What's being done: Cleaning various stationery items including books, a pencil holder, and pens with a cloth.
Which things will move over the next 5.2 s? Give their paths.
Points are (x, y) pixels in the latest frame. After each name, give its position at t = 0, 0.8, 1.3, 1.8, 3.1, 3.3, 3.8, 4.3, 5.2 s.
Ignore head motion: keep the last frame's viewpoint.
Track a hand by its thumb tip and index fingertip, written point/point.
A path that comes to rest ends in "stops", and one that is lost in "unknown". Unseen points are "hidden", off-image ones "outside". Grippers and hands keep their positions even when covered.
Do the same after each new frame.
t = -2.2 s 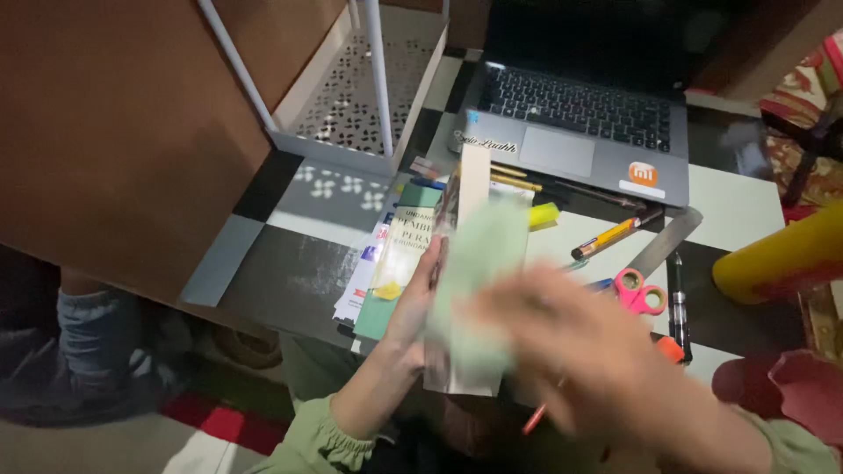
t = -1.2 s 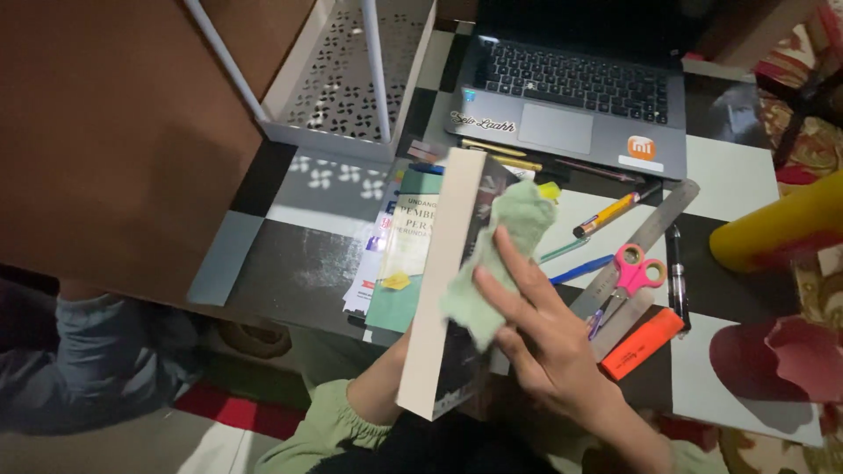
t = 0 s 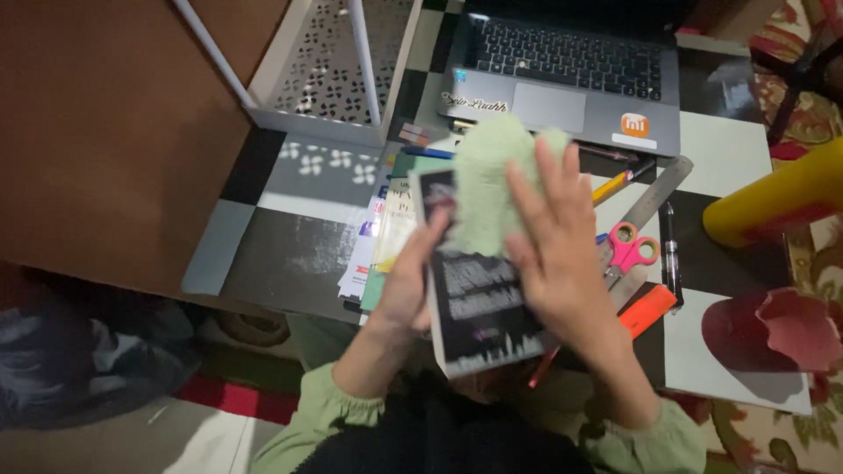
dark English Killer book: (485, 274) (450, 210) (485, 216) hidden (479, 198) (493, 211) (491, 228) (494, 242) (510, 209)
light green cloth: (498, 184) (484, 270) (490, 247) (586, 236) (503, 333) (609, 279) (650, 238) (588, 279) (536, 332)
left hand: (438, 215)/(478, 201) (393, 196)/(438, 181) (457, 278)/(474, 246) (527, 313)/(533, 271) (384, 183)/(430, 165) (405, 185)/(450, 171) (414, 193)/(459, 182) (439, 187)/(482, 189) (488, 217)/(516, 196)
right hand: (511, 232)/(511, 169) (469, 311)/(473, 248) (492, 300)/(473, 246) (555, 272)/(526, 255) (521, 367)/(510, 337) (583, 287)/(591, 267) (623, 274)/(637, 255) (607, 286)/(597, 274) (567, 286)/(554, 257)

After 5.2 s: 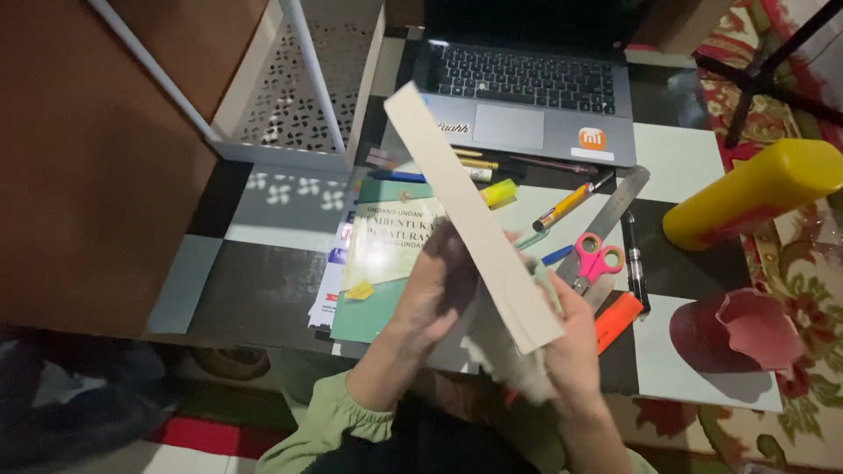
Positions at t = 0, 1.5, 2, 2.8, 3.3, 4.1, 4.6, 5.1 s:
dark English Killer book: (472, 224) (441, 224) (451, 288) (422, 243) (251, 134) (353, 239) (357, 260) (368, 259)
light green cloth: (507, 342) (472, 263) (468, 211) (536, 255) (499, 267) (535, 233) stops
green and cream law book: (385, 257) (385, 257) (385, 257) (385, 257) (385, 257) (385, 257) (420, 243) (434, 248)
left hand: (447, 234)/(476, 211) (386, 233)/(428, 230) (446, 272)/(449, 258) (409, 257)/(400, 228) (269, 176)/(203, 136) (319, 216)/(319, 197) (325, 236)/(326, 224) (331, 240)/(323, 221)
right hand: (532, 295)/(520, 267) (494, 312)/(448, 269) (494, 293)/(427, 247) (552, 307)/(519, 255) (518, 278)/(510, 267) (557, 243)/(604, 217) (425, 296)/(439, 315) (442, 293)/(442, 285)

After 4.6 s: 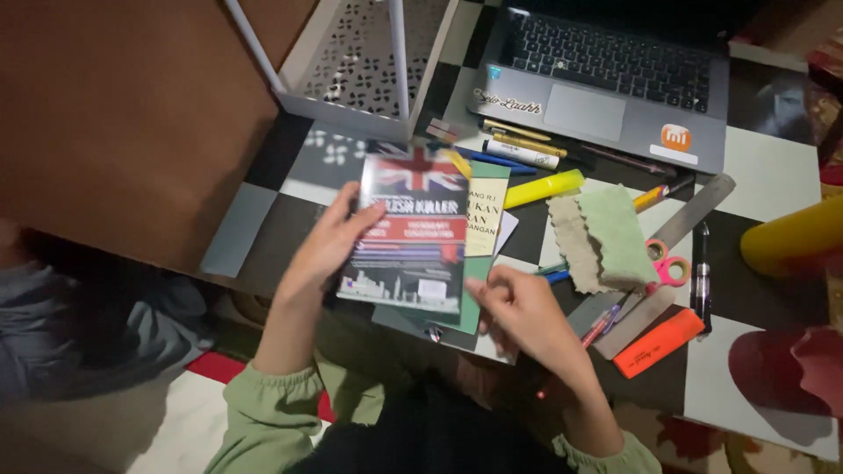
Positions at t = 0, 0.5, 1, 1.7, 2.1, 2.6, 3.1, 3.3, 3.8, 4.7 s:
dark English Killer book: (406, 234) (418, 236) (363, 220) (408, 247) (429, 205) (427, 193) (458, 215) (443, 223) (516, 203) (475, 238)
green and cream law book: (482, 230) (496, 237) (643, 216) (501, 262) (466, 264) (449, 254) (473, 288) (480, 293) (531, 266) (473, 280)
white paperback books: (504, 230) (504, 230) (504, 230) (504, 230) hidden hidden hidden hidden (512, 162) (474, 208)
left hand: (379, 205)/(380, 193) (385, 210)/(379, 190) (320, 198)/(324, 156) (423, 203)/(426, 209) (446, 253)/(409, 230) (440, 224)/(427, 222) (464, 257)/(441, 233) (463, 259)/(447, 239) (459, 286)/(420, 202) (443, 294)/(402, 201)
right hand: (473, 284)/(482, 306) (491, 284)/(489, 275) (651, 276)/(652, 265) (527, 308)/(513, 284) (514, 292)/(510, 300) (474, 282)/(471, 297) (506, 304)/(529, 328) (516, 295)/(514, 299) (524, 295)/(536, 270) (483, 301)/(487, 287)

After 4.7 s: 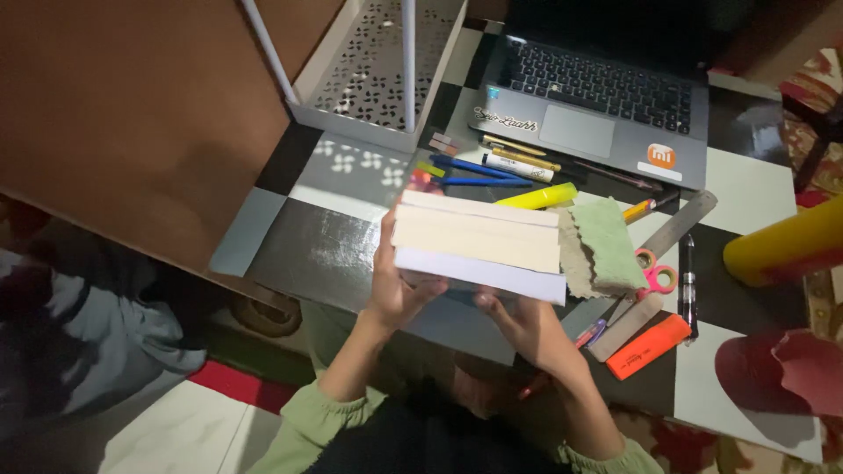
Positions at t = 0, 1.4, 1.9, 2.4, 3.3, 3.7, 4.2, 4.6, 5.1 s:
dark English Killer book: (477, 240) hidden outside outside outside hidden hidden hidden hidden
light green cloth: (599, 246) (599, 246) (599, 246) (599, 246) (599, 246) (678, 190) (744, 245) (821, 447) (827, 322)
green and cream law book: (477, 274) hidden outside outside outside hidden hidden hidden hidden
white paperback books: (477, 211) hidden outside outside outside hidden hidden hidden hidden
red scalloped pencil holder: (782, 375) (782, 375) (782, 375) (782, 375) (782, 375) (782, 375) (782, 375) (782, 375) (678, 309)
right hand: (483, 301)/(487, 288) (584, 223)/(621, 150) (613, 216)/(629, 158) (598, 221)/(621, 166) (579, 290)/(598, 233) (684, 241)/(672, 238) (757, 269)/(738, 258) (794, 414)/outside (669, 325)/(753, 273)

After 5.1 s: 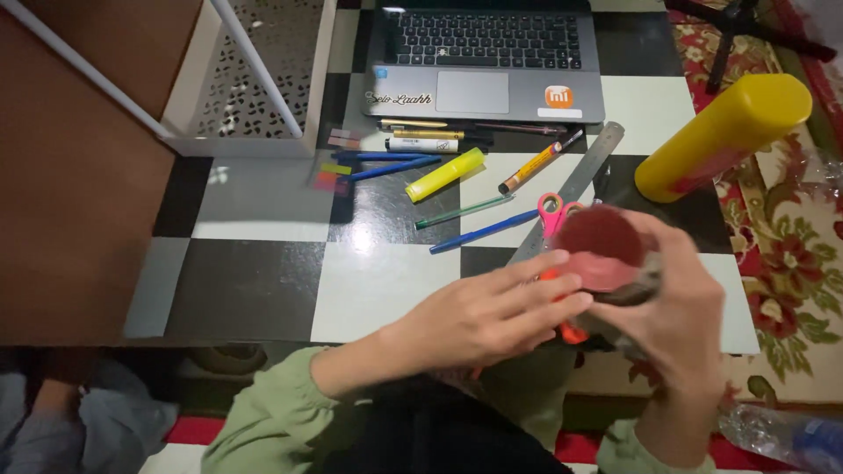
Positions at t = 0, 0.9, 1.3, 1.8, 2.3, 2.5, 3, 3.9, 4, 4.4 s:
light green cloth: (639, 292) (383, 180) (373, 193) (401, 185) (412, 190) (405, 233) (460, 224) (466, 234) (449, 229) (432, 209)
red scalloped pencil holder: (599, 253) (485, 201) (442, 181) (407, 222) (409, 238) (410, 245) (429, 225) (430, 195) (435, 196) (397, 202)
left hand: (542, 325)/(579, 288) (398, 233)/(412, 209) (399, 258)/(404, 231) (402, 247)/(413, 224) (399, 261)/(415, 248) (393, 267)/(422, 245) (372, 249)/(407, 211) (423, 277)/(429, 272) (429, 277)/(437, 272) (437, 302)/(426, 266)
right hand: (581, 279)/(641, 211) (425, 238)/(430, 237) (411, 266)/(389, 225) (417, 239)/(389, 194) (418, 277)/(371, 246) (435, 255)/(397, 225) (448, 268)/(480, 195) (462, 277)/(441, 246) (457, 272)/(442, 229) (401, 318)/(373, 271)

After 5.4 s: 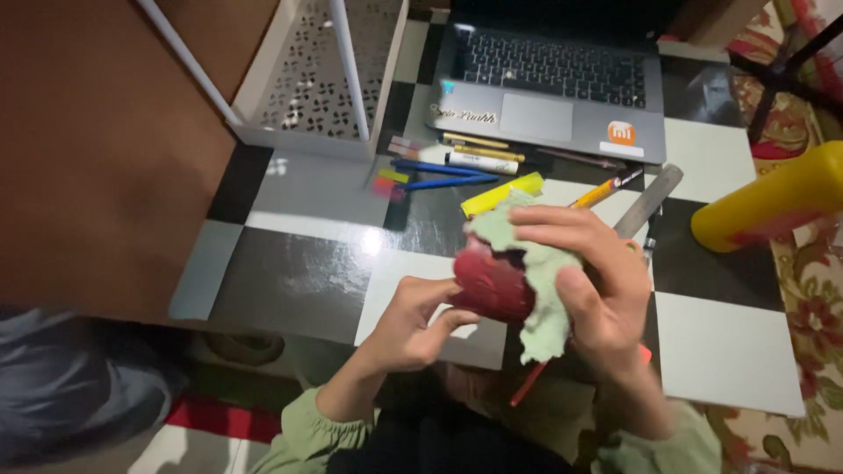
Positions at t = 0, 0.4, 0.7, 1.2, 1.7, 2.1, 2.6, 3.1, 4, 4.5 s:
light green cloth: (537, 270) (529, 240) (493, 227) (474, 312) (460, 306) (529, 321) (490, 265) (508, 275) (545, 274) (553, 278)
red scalloped pencil holder: (494, 279) (465, 241) (440, 233) (442, 281) (477, 253) (470, 260) (447, 264) (450, 260) (488, 278) (477, 287)
left hand: (474, 321)/(483, 300) (421, 256)/(455, 216) (400, 240)/(434, 192) (408, 239)/(411, 255) (432, 265)/(473, 251) (414, 242)/(475, 239) (428, 254)/(455, 211) (433, 255)/(463, 199) (469, 258)/(510, 237) (456, 253)/(514, 253)
right hand: (544, 269)/(513, 241) (534, 268)/(533, 218) (495, 282)/(487, 239) (466, 327)/(502, 235) (485, 311)/(502, 289) (545, 300)/(567, 268) (487, 288)/(483, 256) (515, 322)/(490, 285) (514, 317)/(516, 305) (518, 329)/(494, 290)

